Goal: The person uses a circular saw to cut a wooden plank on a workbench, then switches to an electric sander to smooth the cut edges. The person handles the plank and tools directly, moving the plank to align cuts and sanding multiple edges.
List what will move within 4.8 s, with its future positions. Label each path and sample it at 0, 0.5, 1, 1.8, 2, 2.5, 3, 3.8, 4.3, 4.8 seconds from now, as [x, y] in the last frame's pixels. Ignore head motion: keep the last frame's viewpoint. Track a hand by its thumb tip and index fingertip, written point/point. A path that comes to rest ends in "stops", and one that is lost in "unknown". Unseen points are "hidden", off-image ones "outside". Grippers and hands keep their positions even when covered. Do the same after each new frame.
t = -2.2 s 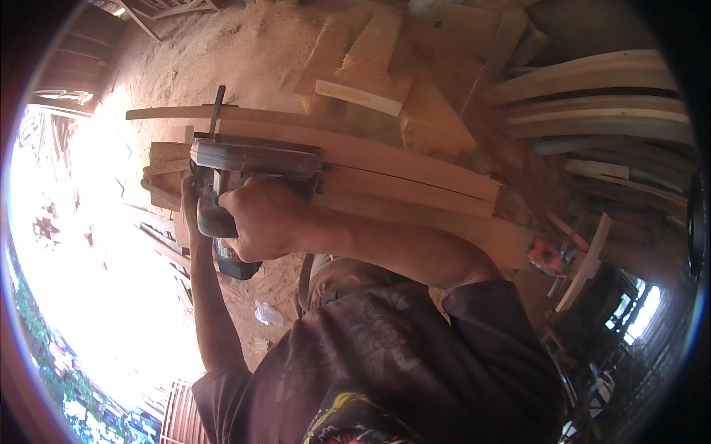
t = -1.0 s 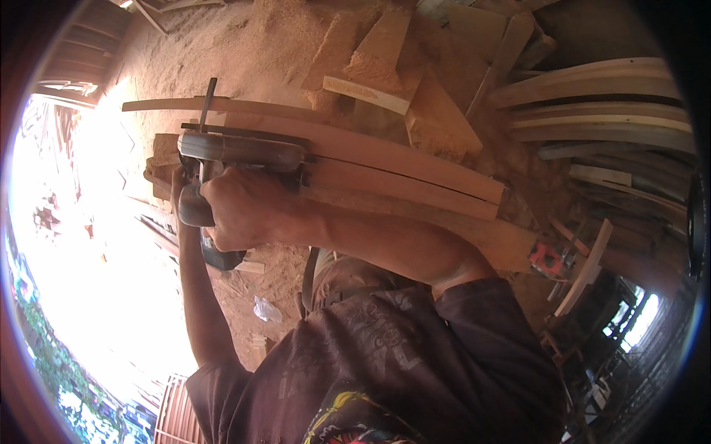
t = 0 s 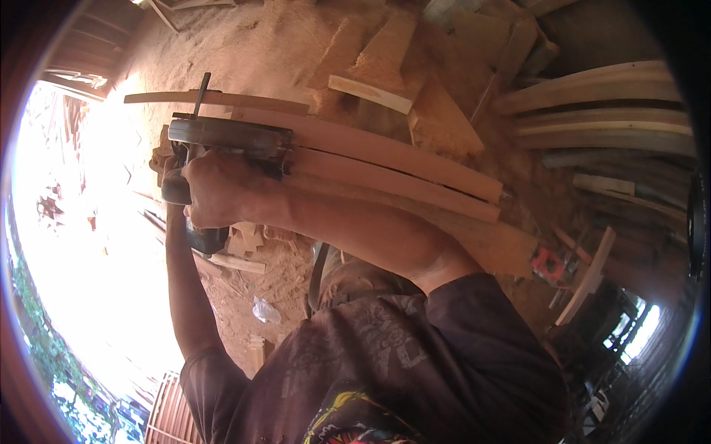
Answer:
grey circular saw with wooden guide fence: [216, 162] [228, 171] [268, 246] [367, 326] [367, 339] [345, 310] [310, 287] [318, 287] stops
left hand: [186, 157]/[186, 146] [186, 160]/[176, 149] [208, 242]/[187, 231] [331, 339]/[326, 339] [328, 341]/[321, 342] [384, 312]/[374, 318] [387, 316]/[376, 321] [389, 317]/[379, 321] [385, 319]/[372, 321] [381, 285]/[372, 280]
right hand: [199, 207]/[208, 185] [233, 227]/[225, 205] [313, 301]/[282, 286] [393, 344]/[384, 336] [389, 343]/[379, 336] [356, 314]/[350, 307] [322, 289]/[314, 282] [341, 277]/[336, 271] [377, 261]/[372, 251] [459, 190]/[470, 159]

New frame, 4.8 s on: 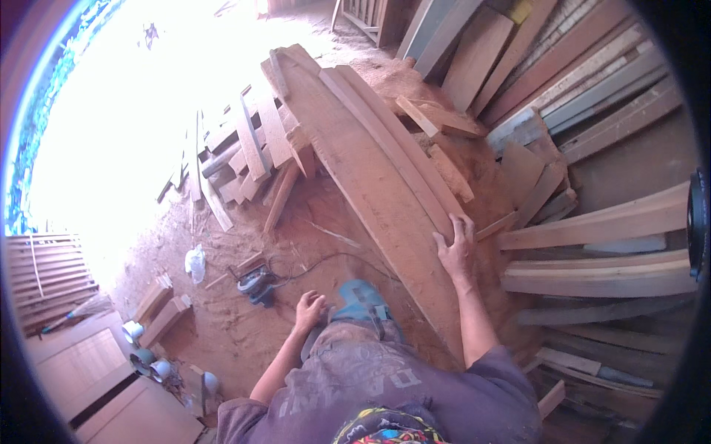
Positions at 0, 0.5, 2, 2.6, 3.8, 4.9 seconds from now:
long reddish wooden batten: [404, 139] [404, 139] [379, 171] [378, 191] [375, 190] [387, 203]
long greyish wooden batten: [389, 144] [389, 144] [335, 192] [299, 191] [237, 227] [211, 206]
left hand: [319, 296]/[313, 290] [417, 224]/[411, 221] [311, 223]/[354, 226] [285, 246]/[306, 232] [229, 257]/[235, 256] [339, 267]/[345, 260]
right hand: [434, 233]/[453, 212] [437, 211]/[452, 202] [386, 268]/[410, 252] [377, 256]/[367, 256] [372, 253]/[358, 257] [386, 268]/[371, 273]

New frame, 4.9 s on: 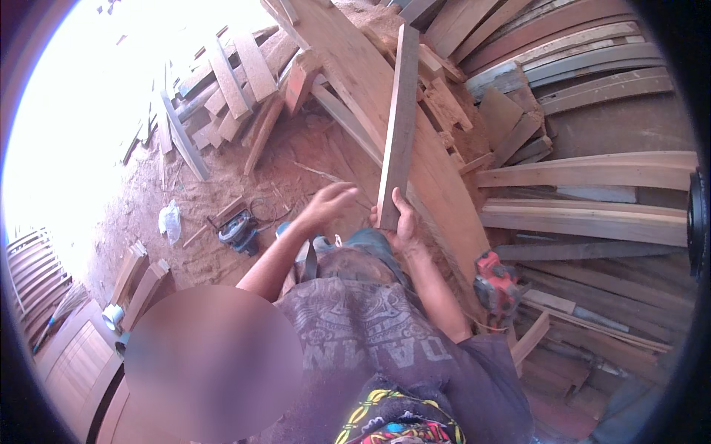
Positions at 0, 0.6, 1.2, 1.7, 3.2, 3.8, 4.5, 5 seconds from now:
long reddish wooden batten: [400, 124] [389, 154] [400, 155] [385, 165] [482, 131] [375, 126] [388, 140] [396, 144]
left hand: [351, 189]/[351, 186] [386, 223]/[395, 223] [407, 225]/[417, 226] [391, 237]/[394, 232] [457, 197]/[464, 140] [402, 209]/[378, 189] [394, 219]/[389, 220] [397, 226]/[382, 224]
right hand: [397, 189]/[380, 197] [389, 260]/[396, 228] [404, 267]/[425, 222] [412, 266]/[411, 237] [451, 242]/[453, 229] [456, 252]/[456, 240] [518, 276]/[516, 273] [511, 273]/[502, 273]

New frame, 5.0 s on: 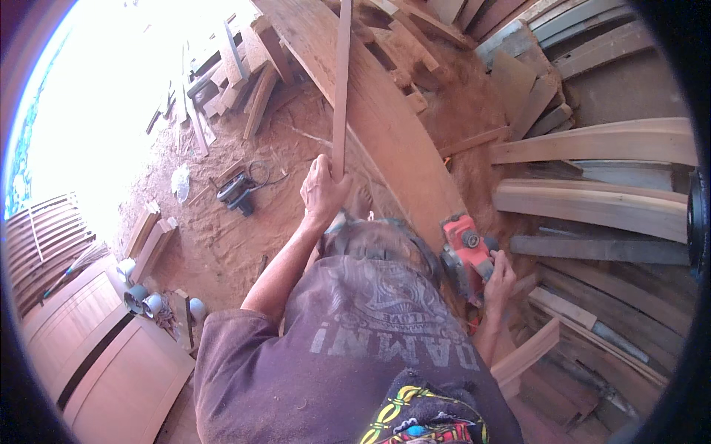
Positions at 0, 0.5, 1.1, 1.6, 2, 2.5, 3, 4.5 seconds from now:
long reddish wooden batten: [341, 87] [338, 74] [320, 70] [327, 32] [313, 22] [302, 9] [321, 60] [331, 47]
red electric planer/sander: [470, 255] [469, 258] [451, 225] [454, 226] [453, 227] [452, 228] [453, 224] [304, 36]
left hand: [346, 174]/[329, 171] [344, 171]/[330, 166] [326, 148]/[352, 139] [337, 63]/[374, 66] [292, 51]/[336, 33] [276, 41]/[318, 7] [340, 115]/[346, 116] [259, 164]/[263, 168]
right hand: [501, 253]/[492, 253] [493, 262]/[480, 279] [475, 226]/[457, 245] [468, 218]/[456, 238] [467, 217]/[454, 237] [466, 217]/[453, 237] [464, 226]/[450, 238] [312, 9]/[321, 35]

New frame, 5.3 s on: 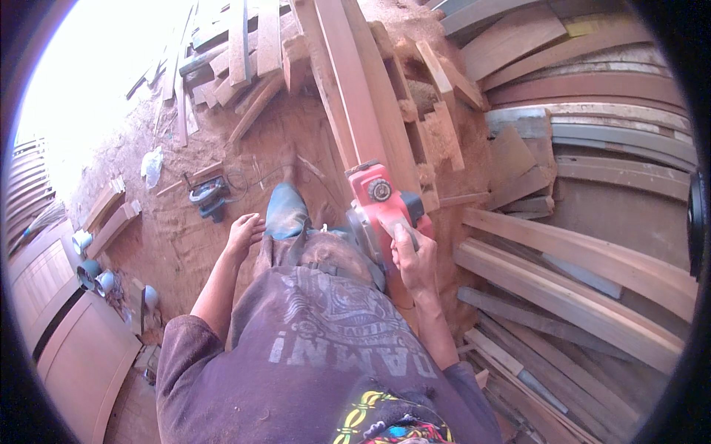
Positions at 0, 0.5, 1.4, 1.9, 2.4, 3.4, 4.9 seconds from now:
long reddish wooden batten: [358, 105] [358, 105] [358, 105] [358, 105] [329, 101] [321, 101] [338, 108]
red electric planer/sander: [384, 213] [356, 95] outside [440, 228] [427, 276] [428, 264] [428, 267]
left hand: [256, 214]/[258, 215] [230, 182]/[233, 185] [220, 166]/[221, 166] [358, 191]/[339, 195] [356, 199]/[342, 198] [337, 207]/[360, 196] [350, 217]/[315, 196]
right hand: [399, 229]/[391, 242] [378, 92]/[372, 123] outside [460, 241]/[436, 248] [433, 288]/[419, 293] [436, 274]/[426, 281] [441, 272]/[429, 278]

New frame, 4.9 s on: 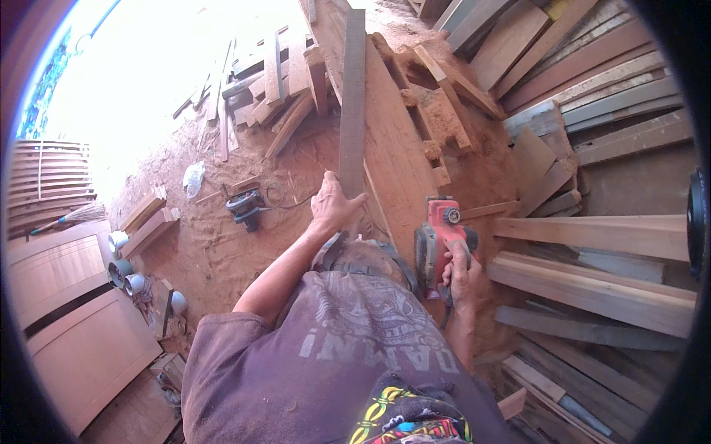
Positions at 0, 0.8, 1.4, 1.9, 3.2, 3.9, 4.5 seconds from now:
long reddish wooden batten: [352, 105] [350, 104] [341, 25] [349, 27] [350, 60] stops
red electric planer/sander: [444, 242] [443, 241] [443, 244] [442, 245] [392, 151] [410, 206] [373, 79]
left hand: [366, 198]/[334, 179] [362, 200]/[350, 181] [358, 71]/[341, 47] [374, 78]/[352, 48] [291, 222]/[268, 207] [316, 131]/[302, 122] [339, 76]/[329, 95]
right hand: [457, 244]/[447, 257] [458, 243]/[445, 258] [452, 243]/[443, 255] [453, 244]/[442, 255] [406, 149]/[404, 175] [426, 217]/[418, 240] [387, 76]/[385, 98]

